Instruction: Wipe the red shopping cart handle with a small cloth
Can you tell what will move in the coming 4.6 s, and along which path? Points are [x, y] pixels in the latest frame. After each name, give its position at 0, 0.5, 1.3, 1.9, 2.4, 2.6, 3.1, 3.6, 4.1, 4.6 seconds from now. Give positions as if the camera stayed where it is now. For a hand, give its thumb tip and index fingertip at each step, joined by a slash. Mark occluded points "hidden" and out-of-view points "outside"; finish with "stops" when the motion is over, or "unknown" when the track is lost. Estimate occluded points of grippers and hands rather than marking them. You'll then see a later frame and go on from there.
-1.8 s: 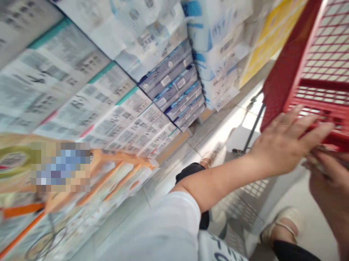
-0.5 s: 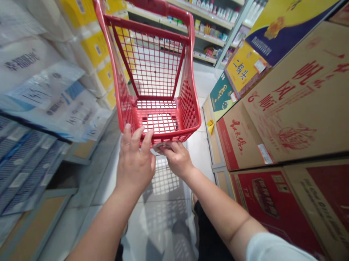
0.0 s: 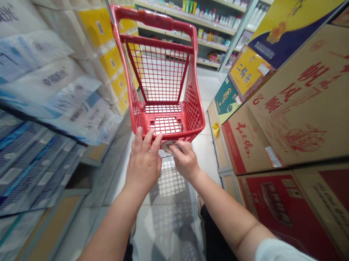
red shopping cart: [162, 87] [161, 89] [160, 87] [160, 88] [160, 88] [159, 89] [158, 88] [156, 88] [155, 89] [160, 91]
small whitish cloth: [168, 146] [167, 147] [169, 146] [167, 147] [165, 151] [165, 152] [164, 149] [166, 151] [167, 151] [177, 139]
left hand: [157, 154]/[163, 134] [155, 153]/[160, 135] [155, 154]/[159, 135] [152, 154]/[158, 132] [150, 155]/[156, 133] [151, 156]/[156, 133] [151, 156]/[156, 134] [154, 156]/[157, 135] [148, 154]/[152, 138] [149, 156]/[154, 139]
right hand: [173, 151]/[166, 147] [174, 152]/[166, 148] [177, 151]/[169, 145] [173, 151]/[166, 146] [170, 154]/[163, 149] [168, 154]/[162, 149] [168, 155]/[161, 150] [170, 156]/[163, 151] [175, 155]/[167, 151] [180, 142]/[177, 134]

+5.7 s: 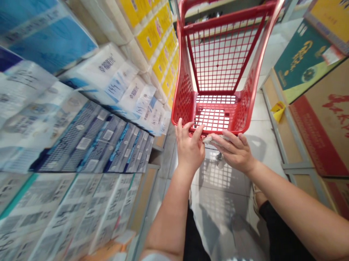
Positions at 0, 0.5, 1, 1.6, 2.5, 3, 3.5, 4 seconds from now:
red shopping cart: [219, 75] [221, 77] [223, 72] [224, 71] [225, 70] [231, 67] stops
small whitish cloth: [212, 139] [214, 143] [212, 143] [214, 145] [217, 142] [220, 140] stops
left hand: [198, 140]/[204, 126] [201, 142]/[208, 124] [201, 143]/[207, 130] [203, 142]/[209, 126] [208, 141]/[217, 125] [210, 140]/[220, 123] [210, 139]/[223, 121] [215, 139]/[226, 120]

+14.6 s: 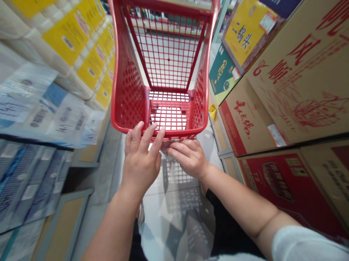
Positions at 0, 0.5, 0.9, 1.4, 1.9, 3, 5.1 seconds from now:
small whitish cloth: [167, 146] [169, 146] [169, 144] [169, 144] [171, 144] [171, 143] [165, 139]

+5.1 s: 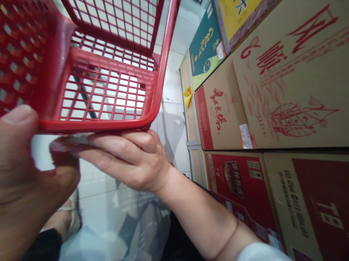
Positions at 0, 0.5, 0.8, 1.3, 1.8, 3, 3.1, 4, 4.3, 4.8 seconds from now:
small whitish cloth: [74, 142] [99, 141] [109, 143] [102, 147] [85, 163] [98, 149] [97, 147] [99, 149] [99, 157] [106, 161]
right hand: [101, 166]/[72, 156] [108, 158]/[99, 148] [116, 152]/[111, 142] [116, 154]/[101, 145] [105, 169]/[74, 164] [108, 157]/[89, 154] [107, 158]/[88, 155] [111, 156]/[93, 152] [114, 160]/[98, 157] [110, 157]/[104, 153]

